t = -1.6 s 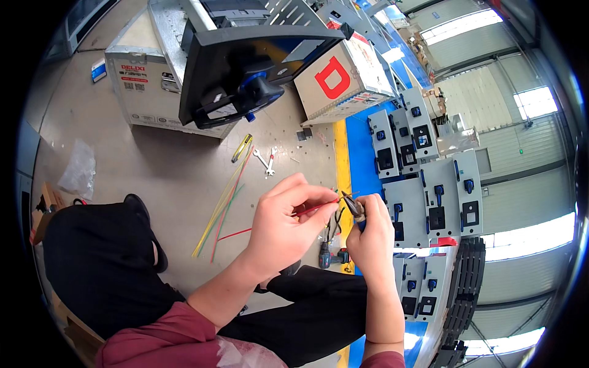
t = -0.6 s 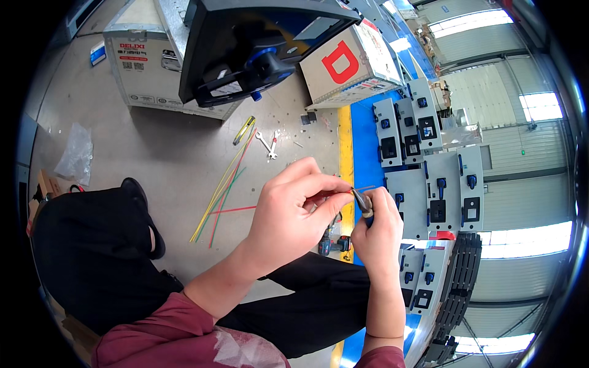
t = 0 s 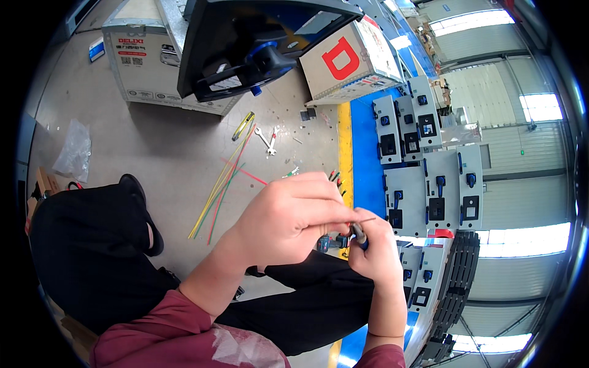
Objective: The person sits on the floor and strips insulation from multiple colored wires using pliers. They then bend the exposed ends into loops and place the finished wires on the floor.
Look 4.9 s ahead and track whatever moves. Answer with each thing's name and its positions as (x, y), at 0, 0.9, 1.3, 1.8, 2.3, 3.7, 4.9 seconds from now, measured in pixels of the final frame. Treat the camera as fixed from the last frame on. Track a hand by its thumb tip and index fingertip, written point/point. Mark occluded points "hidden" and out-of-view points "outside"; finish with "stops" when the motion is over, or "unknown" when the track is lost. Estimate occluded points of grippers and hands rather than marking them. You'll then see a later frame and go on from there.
red insulated wire: (260, 180) (271, 179) (291, 167) (295, 176) (295, 179) (281, 165) (300, 176)
blue-handled needle-nose pliers: (360, 235) (356, 239) (361, 230) (353, 244) (356, 245) (355, 256) (363, 273)
left hand: (341, 227)/(357, 213) (351, 231)/(356, 215) (334, 227)/(321, 228) (334, 237)/(319, 237) (335, 245)/(314, 241) (343, 213)/(358, 210) (355, 246)/(359, 240)
right hand: (356, 240)/(350, 226) (350, 248)/(336, 232) (355, 240)/(347, 231) (349, 249)/(341, 236) (354, 248)/(348, 235) (348, 276)/(333, 266) (351, 284)/(347, 278)

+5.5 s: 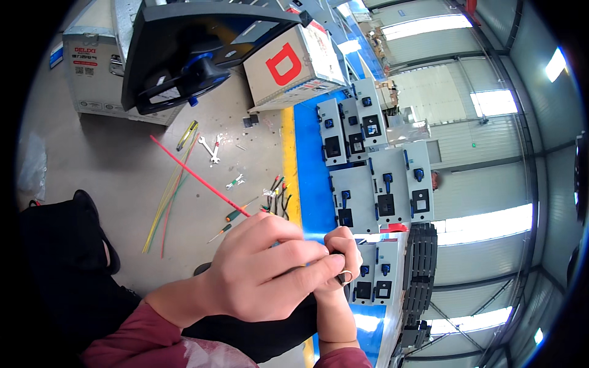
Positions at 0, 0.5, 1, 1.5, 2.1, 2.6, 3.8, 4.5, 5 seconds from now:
red insulated wire: (237, 208) (235, 269) (229, 264) (267, 273) (311, 279) (356, 238) (256, 306) (359, 243) (361, 258)
blue-handled needle-nose pliers: (339, 272) (369, 265) (360, 241) (353, 235) (358, 230) (348, 223) (352, 218) (355, 231) (358, 239)
left hand: (308, 269)/(338, 264) (344, 288)/(369, 279) (342, 269)/(365, 259) (340, 255)/(357, 244) (337, 261)/(352, 250) (343, 252)/(350, 234) (342, 242)/(347, 227) (346, 254)/(352, 239) (345, 265)/(351, 251)
right hand: (315, 249)/(325, 247) (363, 239)/(368, 244) (342, 224)/(350, 218) (335, 221)/(342, 219) (338, 220)/(346, 210) (319, 219)/(332, 208) (323, 214)/(342, 202) (337, 225)/(347, 221) (344, 223)/(352, 215)

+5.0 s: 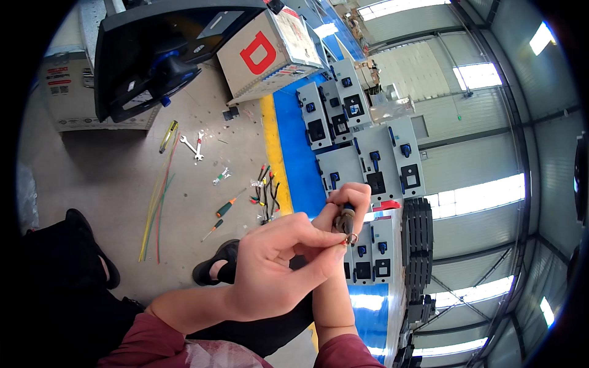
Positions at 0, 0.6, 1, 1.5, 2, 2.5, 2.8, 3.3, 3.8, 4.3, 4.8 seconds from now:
red insulated wire: (348, 241) (252, 263) (289, 193) (253, 223) (250, 220) (246, 226) (251, 216) (276, 192) (278, 187) (244, 224) (273, 198)
blue-handled needle-nose pliers: (346, 221) (309, 199) (307, 204) (296, 206) (294, 203) (298, 197) (298, 198) (297, 201) (297, 195) (291, 194) (293, 210)
left hand: (332, 250)/(336, 236) (283, 188)/(289, 179) (283, 196)/(287, 189) (269, 195)/(272, 198) (270, 196)/(275, 198) (269, 188)/(274, 190) (271, 191)/(276, 190) (272, 192)/(279, 193) (274, 189)/(280, 187) (265, 183)/(273, 183) (267, 198)/(275, 197)
right hand: (330, 206)/(336, 197) (307, 213)/(299, 195) (312, 217)/(303, 200) (308, 215)/(298, 203) (307, 214)/(295, 198) (309, 208)/(300, 194) (308, 207)/(299, 195) (303, 212)/(299, 198) (300, 202)/(294, 185) (298, 206)/(287, 192) (297, 223)/(284, 218)

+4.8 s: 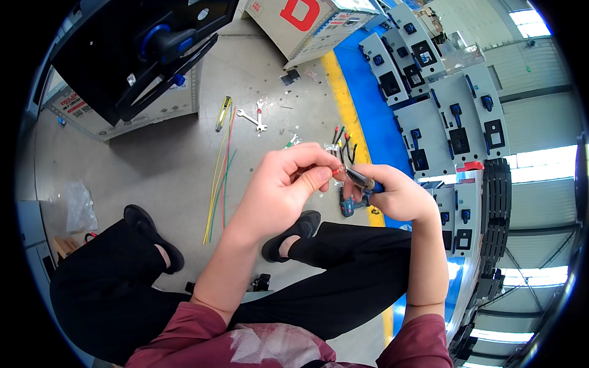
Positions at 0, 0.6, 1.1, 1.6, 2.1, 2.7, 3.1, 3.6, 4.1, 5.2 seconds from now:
red insulated wire: (335, 171) (240, 199) (251, 175) (257, 176) (262, 235) (295, 242) (299, 249) (291, 270) (280, 271) (308, 212)
blue-handled needle-nose pliers: (365, 182) (371, 182) (366, 198) (371, 199) (363, 172) (369, 152) (371, 148) (377, 161) (364, 150) (369, 152)
left hand: (326, 171)/(337, 169) (324, 170)/(335, 175) (326, 184)/(339, 184) (334, 188)/(343, 193) (306, 137)/(317, 137) (325, 146)/(338, 142) (328, 150)/(340, 147) (341, 171)/(351, 163) (341, 169)/(350, 159) (325, 144)/(332, 135)
right hand: (372, 198)/(354, 193) (376, 191)/(362, 183) (372, 212)/(356, 210) (376, 206)/(365, 197) (374, 194)/(353, 182) (376, 164)/(369, 143) (380, 161)/(374, 138) (380, 164)/(375, 151) (362, 163)/(349, 142) (378, 164)/(368, 143)

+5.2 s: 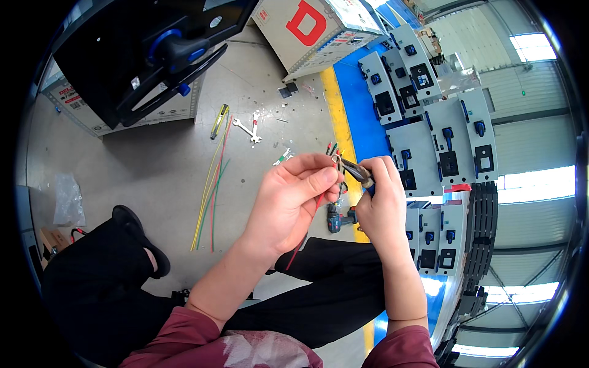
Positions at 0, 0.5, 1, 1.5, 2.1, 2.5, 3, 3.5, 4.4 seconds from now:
red insulated wire: (305, 236) (290, 268) (320, 253) (309, 248) (304, 230) (295, 226) (327, 171) (278, 224) (304, 158)
blue-handled needle-nose pliers: (364, 178) (369, 183) (379, 194) (363, 174) (356, 181) (359, 182) (360, 184) (357, 173) (347, 168)
left hand: (326, 172)/(333, 162) (337, 185)/(346, 173) (356, 205)/(359, 199) (337, 185)/(344, 175) (330, 173)/(334, 165) (327, 171)/(333, 172) (330, 174)/(333, 172) (315, 159)/(321, 153) (319, 155)/(321, 152)
right hand: (371, 190)/(364, 170) (373, 192)/(368, 173) (371, 191)/(376, 183) (357, 188)/(349, 169) (360, 194)/(349, 178) (369, 196)/(359, 180) (370, 197)/(362, 182) (364, 187)/(350, 172) (359, 180)/(353, 167)

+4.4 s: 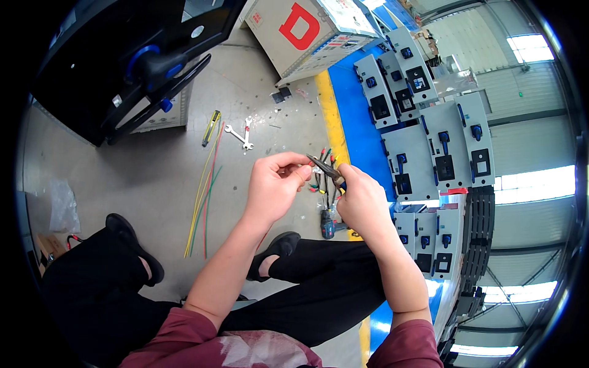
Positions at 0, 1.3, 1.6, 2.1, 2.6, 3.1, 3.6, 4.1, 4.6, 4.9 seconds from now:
red insulated wire: (293, 171) (300, 218) (297, 231) (310, 183) (209, 262) (213, 249) (234, 246) (240, 235) (234, 224) (237, 229)
blue-handled needle-nose pliers: (338, 179) (343, 178) (335, 190) (351, 197) (345, 199) (342, 199) (353, 213) (366, 226) stops
left hand: (308, 168)/(311, 164) (302, 161)/(308, 161) (302, 170)/(310, 168) (311, 193)/(319, 184) (313, 196)/(318, 189) (313, 189)/(315, 184) (332, 228)/(338, 226) (337, 254)/(347, 250) (334, 244)/(341, 241) (336, 244)/(340, 240)
right hand: (350, 192)/(343, 179) (336, 204)/(330, 188) (327, 219)/(321, 200) (359, 214)/(347, 197) (360, 214)/(350, 195) (356, 216)/(345, 199) (364, 224)/(348, 208) (368, 229)/(353, 212) (368, 232)/(361, 217) (366, 231)/(365, 219)

